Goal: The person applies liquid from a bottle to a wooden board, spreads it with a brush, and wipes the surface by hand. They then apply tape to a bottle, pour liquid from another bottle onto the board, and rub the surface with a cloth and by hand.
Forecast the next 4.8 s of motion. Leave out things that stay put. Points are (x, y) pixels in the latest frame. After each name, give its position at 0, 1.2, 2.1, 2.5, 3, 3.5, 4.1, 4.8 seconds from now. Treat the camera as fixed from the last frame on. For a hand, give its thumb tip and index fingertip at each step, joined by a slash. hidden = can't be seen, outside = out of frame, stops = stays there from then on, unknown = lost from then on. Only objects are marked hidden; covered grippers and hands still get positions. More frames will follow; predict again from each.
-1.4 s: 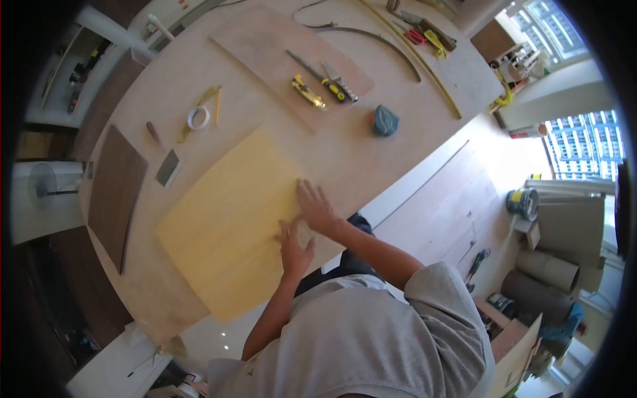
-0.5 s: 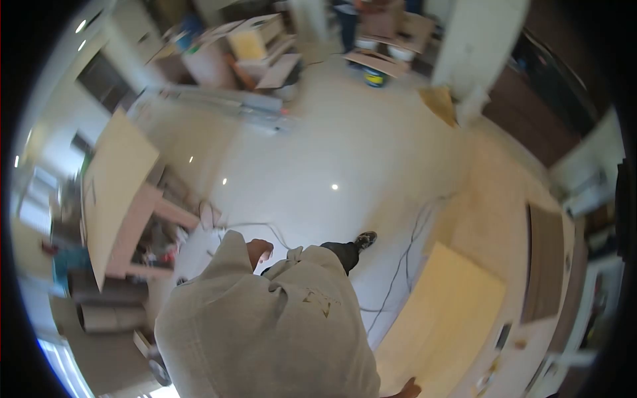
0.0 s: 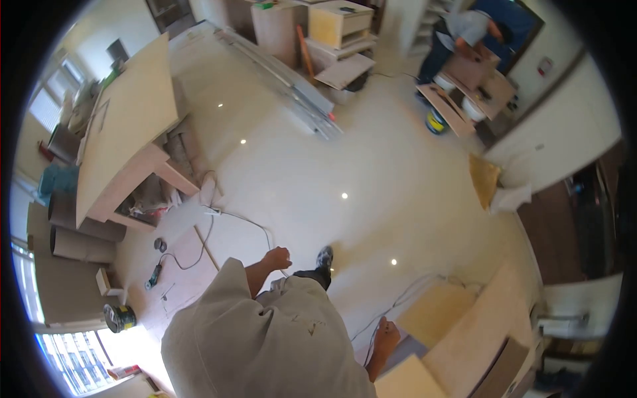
left hand: (291, 265)/(285, 261) (250, 161)/(246, 159) (199, 49)/(202, 46) outside outside (198, 27)/(202, 29) (200, 28)/(202, 29) (210, 18)/(211, 19)
right hand: (384, 321)/(383, 330) (334, 91)/(335, 94) (270, 71)/(273, 74) (247, 34)/(249, 37) (240, 43)/(241, 45) outside outside outside

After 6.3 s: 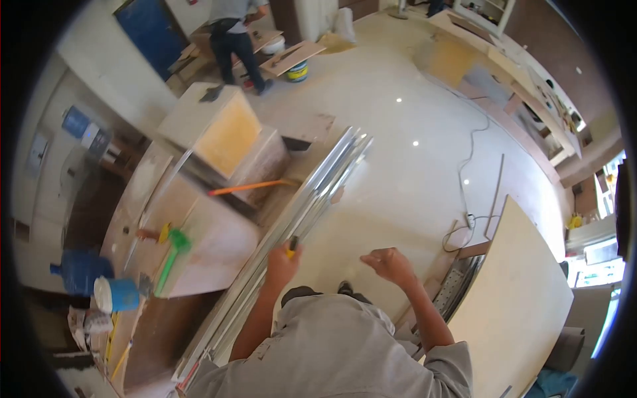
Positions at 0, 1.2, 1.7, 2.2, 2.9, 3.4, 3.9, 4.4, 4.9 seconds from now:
yellow-handled paintbrush: (292, 249) (478, 89) (478, 61) (470, 45) (506, 51) (471, 40) (489, 45) (546, 97) (495, 53)
left hand: (301, 245)/(291, 250) (467, 92)/(469, 81) (468, 62)/(472, 57) (461, 50)/(461, 43) (443, 61)/(440, 62) (440, 40)/(436, 41) (451, 54)/(448, 57) (473, 54)/(471, 55) (486, 50)/(484, 49)
right hand: (365, 263)/(368, 252) (484, 89)/(481, 92) (473, 57)/(470, 61) (466, 42)/(463, 45) (503, 49)/(505, 51) (470, 38)/(470, 40) (487, 42)/(487, 44) (545, 96)/(547, 99) (497, 51)/(495, 52)

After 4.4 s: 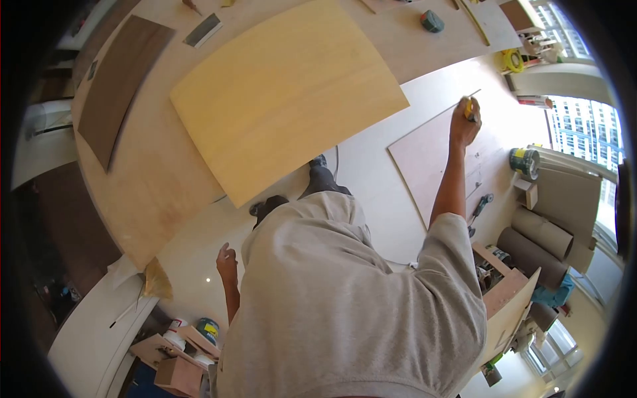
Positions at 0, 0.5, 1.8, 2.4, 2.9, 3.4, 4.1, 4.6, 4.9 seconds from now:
yellow-handled paintbrush: (469, 109) (240, 215) (172, 148) (148, 153) (218, 219) (177, 143) (195, 233) (408, 41) (384, 14)
left hand: (233, 250)/(229, 244) (221, 229)/(213, 220) (275, 264)/(274, 259) (251, 196)/(254, 192) (262, 192)/(265, 188) (237, 209)/(239, 202) (274, 214)/(270, 207) (246, 203)/(228, 187) (273, 202)/(244, 189)
right hand: (463, 98)/(469, 97) (243, 227)/(237, 218) (172, 153)/(164, 148) (155, 165)/(148, 163) (215, 220)/(207, 212) (177, 150)/(163, 145) (195, 240)/(184, 237) (396, 40)/(402, 32) (379, 17)/(378, 3)

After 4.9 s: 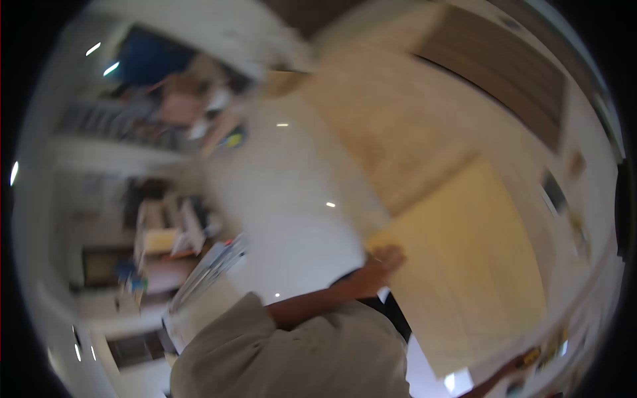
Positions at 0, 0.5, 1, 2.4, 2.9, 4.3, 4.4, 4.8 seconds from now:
yellow-handled paintbrush: (530, 356) (337, 275) hidden (548, 353) outside (545, 341) (527, 307) (561, 320)
left hand: (389, 283)/(404, 257) (315, 301)/(308, 282) (306, 305)/(313, 295) (363, 284)/(369, 279) (428, 301)/(443, 294) (471, 304)/(507, 281) (471, 303)/(506, 281) (502, 254)/(513, 234)
right hand: (529, 353)/(540, 352) (335, 273)/(333, 258) (515, 328)/(520, 325) (546, 348)/(557, 345) outside (548, 334)/(561, 331) (528, 303)/(543, 296) (563, 309)/(565, 305)

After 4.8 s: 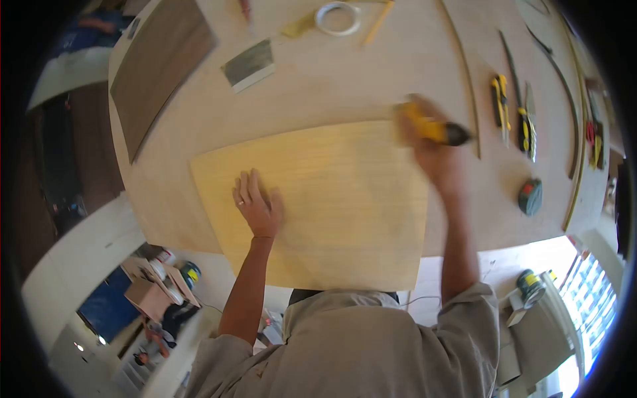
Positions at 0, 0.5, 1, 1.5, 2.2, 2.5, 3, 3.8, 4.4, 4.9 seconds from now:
yellow-handled paintbrush: (430, 126) (198, 143) (189, 141) (171, 190) (214, 257) (192, 226) (202, 301) (276, 206) (250, 205) (228, 329)
left hand: (276, 189)/(255, 172) (275, 191)/(253, 173) (268, 195)/(246, 176) (259, 216)/(240, 200) (239, 285)/(238, 279) (235, 282)/(227, 273) (258, 289)/(253, 282) (208, 250)/(205, 246) (200, 261)/(205, 259) (279, 290)/(277, 283)
right hand: (405, 117)/(407, 104) (210, 150)/(207, 143) (192, 147)/(188, 133) (167, 206)/(161, 194) (213, 260)/(210, 252) (173, 236)/(175, 227) (215, 299)/(213, 296) (267, 213)/(280, 200) (238, 210)/(235, 195) (235, 323)/(230, 312)

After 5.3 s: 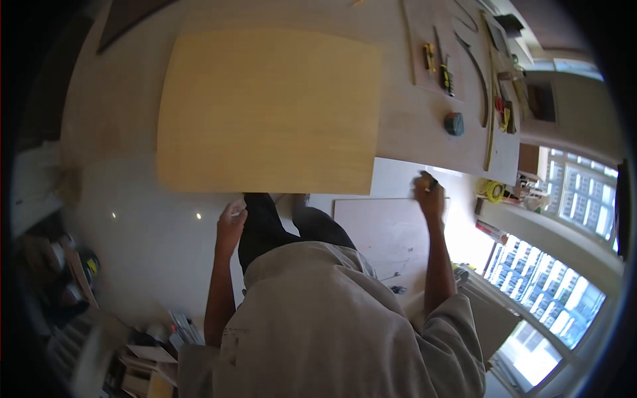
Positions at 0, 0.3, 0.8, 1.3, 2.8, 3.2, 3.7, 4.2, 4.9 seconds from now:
light yellow wooden board: (271, 109) (271, 109) (271, 109) (266, 108) (233, 103) (233, 103) (233, 103) hidden hidden
yellow-handled paintbrush: (428, 182) (451, 204) (394, 148) (378, 129) (393, 86) hidden hidden hidden hidden
yellow-brown sandpaper strip: outside outside outside outside outside (218, 13) (141, 280) (123, 333) (95, 337)
left hand: (244, 210)/(240, 202) (276, 179)/(281, 178) (200, 189)/(194, 179) (191, 162)/(185, 158) (224, 129)/(205, 94) (229, 131)/(202, 98) (138, 286)/(141, 278) (124, 332)/(122, 325) (91, 333)/(97, 332)
right hand: (418, 179)/(421, 172) (451, 196)/(456, 190) (384, 141)/(394, 127) (382, 122)/(379, 121) outside (217, 7)/(219, 3) (131, 279)/(132, 270) (119, 330)/(116, 326) (93, 331)/(95, 330)

